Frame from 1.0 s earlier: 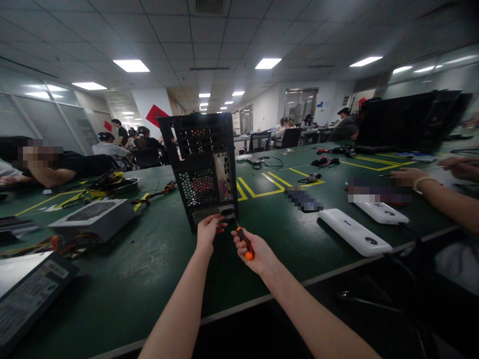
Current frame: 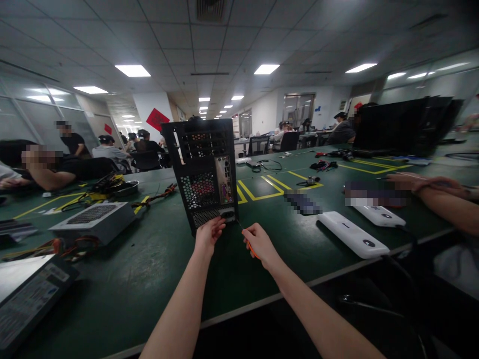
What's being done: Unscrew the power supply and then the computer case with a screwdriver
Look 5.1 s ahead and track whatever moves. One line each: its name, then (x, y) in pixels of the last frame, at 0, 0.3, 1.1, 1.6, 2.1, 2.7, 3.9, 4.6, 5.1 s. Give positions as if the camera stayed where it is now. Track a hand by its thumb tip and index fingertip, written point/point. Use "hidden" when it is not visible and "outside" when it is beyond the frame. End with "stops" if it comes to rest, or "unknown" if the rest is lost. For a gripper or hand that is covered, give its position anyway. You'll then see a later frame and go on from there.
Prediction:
orange and black screwdriver: (249, 242) (247, 233) (248, 235) (245, 227) hidden hidden (246, 231) (243, 264) (237, 263)
left hand: (219, 220)/(220, 217) (219, 219)/(220, 217) (219, 222)/(221, 217) (219, 220)/(221, 216) (219, 220)/(221, 217) (218, 221)/(220, 217) (211, 239)/(213, 236) (209, 228)/(211, 229) (212, 230)/(214, 228)
right hand: (244, 230)/(246, 233) (246, 239)/(246, 231) (247, 240)/(249, 231) (250, 234)/(244, 230) (246, 231)/(240, 232) (246, 232)/(241, 228) (254, 241)/(244, 231) (249, 274)/(239, 261) (242, 275)/(233, 262)

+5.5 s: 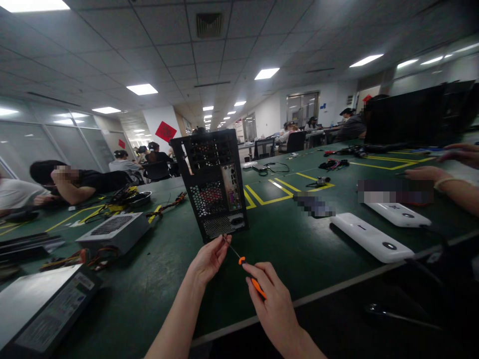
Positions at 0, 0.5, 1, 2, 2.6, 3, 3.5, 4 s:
orange and black screwdriver: (248, 269) (249, 270) (252, 263) (250, 254) (248, 254) stops
left hand: (221, 238)/(224, 235) (225, 240)/(227, 238) (229, 241)/(232, 236) (233, 232)/(233, 226) stops
right hand: (254, 281)/(244, 266) (253, 282)/(247, 266) (253, 260)/(250, 256) (249, 247)/(249, 246) (247, 246)/(248, 245) stops

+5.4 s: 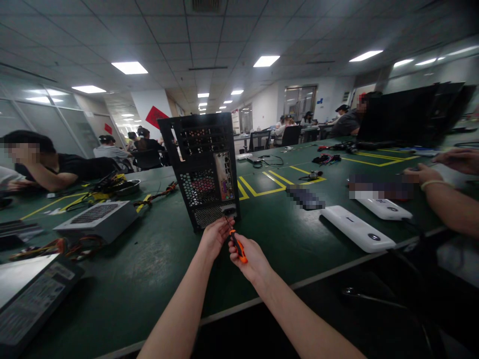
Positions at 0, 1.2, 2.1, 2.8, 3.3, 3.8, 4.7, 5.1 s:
orange and black screwdriver: (237, 243) (235, 241) (231, 233) (231, 237) (230, 231) stops
right hand: (234, 233)/(234, 238) (232, 254)/(231, 236) (225, 249)/(220, 240) (232, 245)/(225, 235) (234, 242)/(227, 233) (232, 245)/(228, 235) stops

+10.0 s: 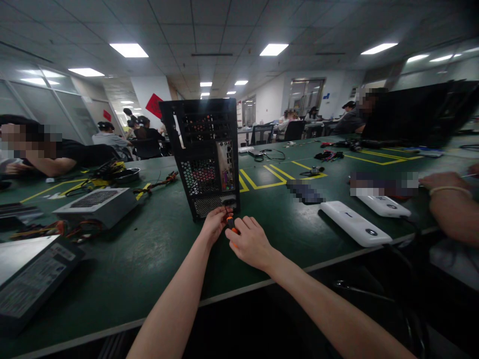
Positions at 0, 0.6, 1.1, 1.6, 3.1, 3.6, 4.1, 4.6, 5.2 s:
left hand: (227, 214)/(229, 208) (227, 213)/(229, 208) (227, 213)/(229, 208) (213, 209)/(205, 209) (199, 208)/(194, 208) (197, 207)/(184, 209) (226, 211)/(229, 208) stops

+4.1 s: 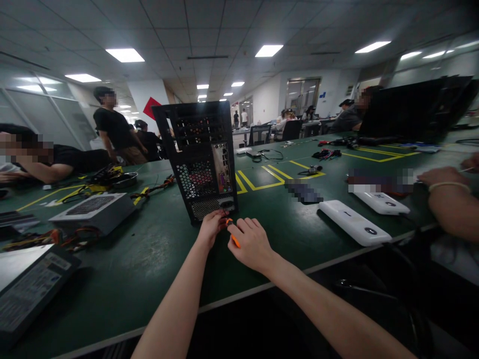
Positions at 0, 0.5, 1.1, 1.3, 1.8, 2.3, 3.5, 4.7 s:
orange and black screwdriver: (231, 231) (231, 230) (228, 231) (233, 224) (232, 223) (230, 225) (232, 220) (229, 227)

